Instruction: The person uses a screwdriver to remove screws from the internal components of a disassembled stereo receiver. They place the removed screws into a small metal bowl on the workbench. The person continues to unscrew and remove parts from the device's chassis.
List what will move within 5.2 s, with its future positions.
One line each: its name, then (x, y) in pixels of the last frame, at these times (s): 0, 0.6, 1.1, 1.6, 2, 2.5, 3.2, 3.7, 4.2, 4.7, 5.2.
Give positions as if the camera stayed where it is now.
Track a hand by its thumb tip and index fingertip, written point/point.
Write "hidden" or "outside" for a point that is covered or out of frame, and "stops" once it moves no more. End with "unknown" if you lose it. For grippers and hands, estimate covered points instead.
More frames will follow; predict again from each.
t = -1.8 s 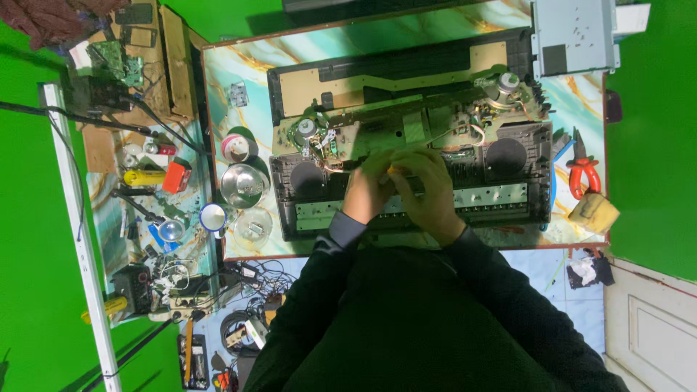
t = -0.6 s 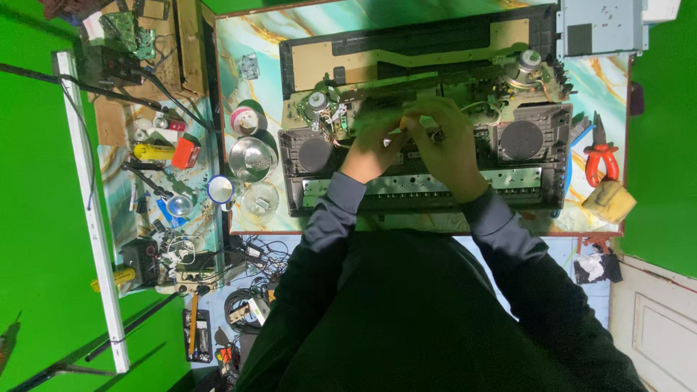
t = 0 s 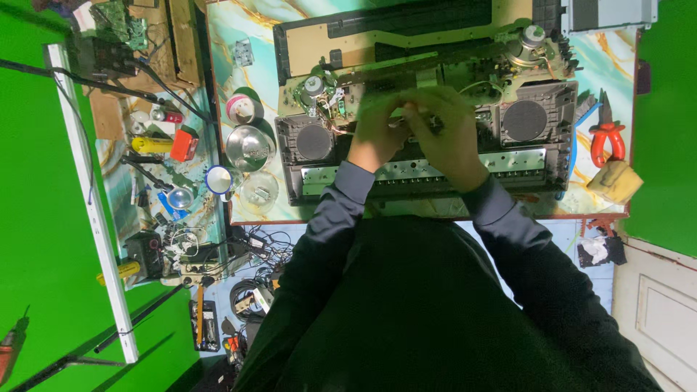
left hand: (410, 117)/(414, 97) (412, 126)/(414, 108) (413, 127)/(413, 109) (413, 130)/(414, 104) (415, 120)/(407, 109) (410, 125)/(415, 109) (408, 124)/(415, 99) (415, 121)/(418, 94) (416, 119)/(415, 95) (417, 127)/(417, 99) (431, 119)/(407, 112)
right hand: (409, 110)/(409, 94) (417, 119)/(418, 107) (413, 127)/(415, 109) (411, 121)/(418, 106) (412, 123)/(420, 108) (416, 116)/(417, 106) (414, 108)/(419, 93) (410, 112)/(408, 101) (410, 115)/(411, 97) (414, 108)/(413, 86) (433, 122)/(428, 100)

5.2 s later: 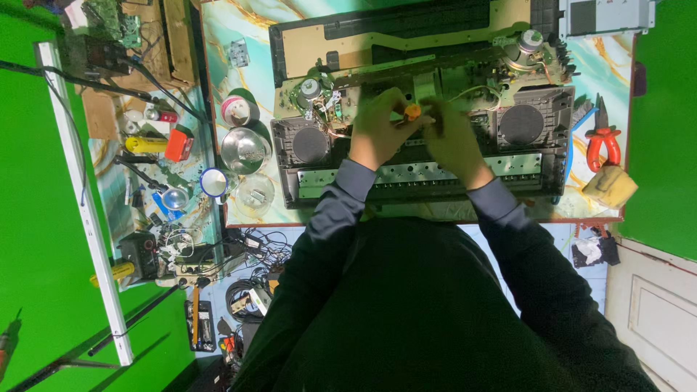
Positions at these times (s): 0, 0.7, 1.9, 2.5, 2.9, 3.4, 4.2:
long screwdriver with orange and black handle: (412, 112) (429, 112) (462, 209) (385, 276) (366, 335) (485, 360) (547, 322)
left hand: (427, 119)/(403, 112) (384, 132)/(377, 113) (361, 225)/(366, 221) (313, 289)/(321, 298) (377, 343)/(375, 338) (480, 335)/(479, 342) (537, 298)/(527, 313)
right hand: (430, 121)/(424, 99) (410, 120)/(411, 119) (415, 215)/(412, 219) (382, 290)/(376, 291) (378, 338)/(377, 353) (488, 382)/(495, 366) (561, 346)/(558, 336)

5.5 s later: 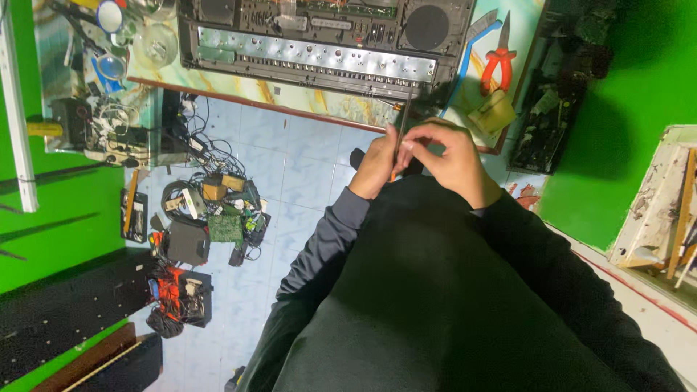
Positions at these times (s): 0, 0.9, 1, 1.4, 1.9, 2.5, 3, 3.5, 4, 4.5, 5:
long screwdriver with orange and black handle: (395, 169) (369, 127) (369, 128) (373, 124) (375, 110) (250, 173) (275, 124) (290, 25) (315, 43) (304, 27) (288, 26)
left hand: (389, 126)/(402, 159) (372, 140)/(377, 140) (372, 138)/(377, 140) (371, 135)/(381, 132) (366, 131)/(366, 128) (244, 153)/(252, 144) (178, 121)/(170, 101) (204, 72)/(209, 75) (236, 39)/(243, 44) (255, 17)/outside (266, 25)/(270, 8)
right hand: (408, 146)/(408, 137) (392, 119)/(392, 116) (390, 117)/(391, 115) (395, 118)/(396, 108) (370, 116)/(365, 113) (253, 118)/(244, 99) (219, 114)/(215, 110) (233, 60)/(235, 60) (249, 41)/(253, 38) (264, 1)/outside outside

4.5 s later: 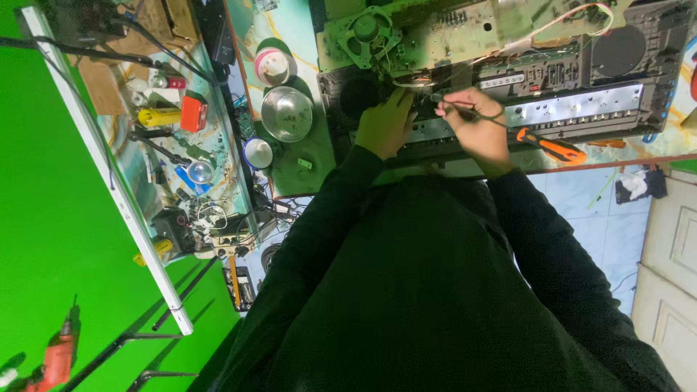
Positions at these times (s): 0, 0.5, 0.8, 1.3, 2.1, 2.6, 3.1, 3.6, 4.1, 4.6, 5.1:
long screwdriver with orange and black handle: (518, 134) (475, 125) (467, 125) (473, 139) (481, 138) (495, 142) (491, 131) (474, 123) (468, 119) (495, 128) (486, 109)
left hand: (414, 116)/(412, 93) (409, 111)/(411, 92) (404, 118)/(407, 95) (408, 108)/(407, 84) (405, 105)/(406, 101) (403, 110)/(405, 90) (404, 110)/(405, 92) (404, 113)/(408, 94) stops
right hand: (445, 109)/(444, 101) (426, 93)/(428, 87) (424, 93)/(430, 88) (424, 91)/(426, 84) (430, 92)/(429, 89) (433, 102)/(436, 100) (429, 104)/(430, 98) (425, 93)/(426, 88) (422, 90)/(423, 85) (429, 94)/(432, 96) (428, 94)/(429, 90)

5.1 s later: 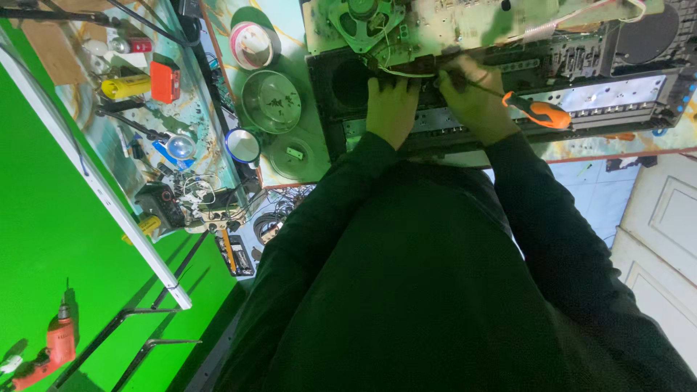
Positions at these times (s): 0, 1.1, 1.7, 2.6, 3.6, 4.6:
long screwdriver with orange and black handle: (507, 99) (481, 94) (464, 85) (472, 58) (472, 69) (466, 71)
left hand: (407, 96)/(413, 77) (409, 99)/(417, 70) (474, 105)/(480, 53) (454, 74)/(465, 39) (462, 83)/(473, 41) (472, 81)/(481, 44)
right hand: (442, 77)/(444, 73) (435, 73)/(435, 73) (423, 76)/(418, 69) (482, 69)/(491, 44) (470, 75)/(483, 48) (469, 77)/(470, 48)

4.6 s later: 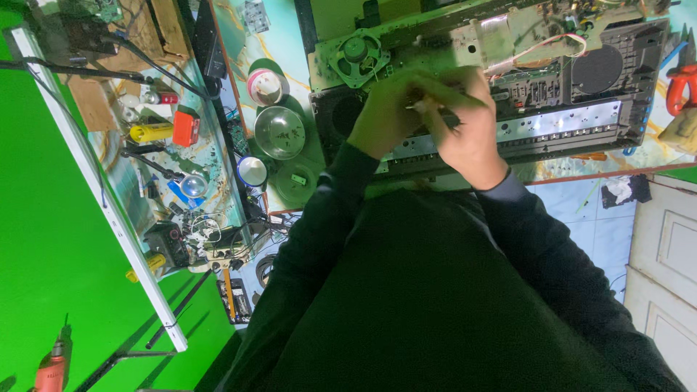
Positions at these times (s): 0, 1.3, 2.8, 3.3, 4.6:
long screwdriver with orange and black handle: (425, 100) (431, 97) (423, 86) (427, 96) (427, 110)
left hand: (433, 110)/(436, 81) (433, 108)/(438, 78) (423, 93)/(422, 62) (424, 108)/(428, 77) (428, 119)/(433, 97)
right hand: (425, 103)/(422, 81) (431, 99)/(434, 83) (426, 88)/(427, 76) (424, 101)/(427, 71) (438, 110)/(441, 91)

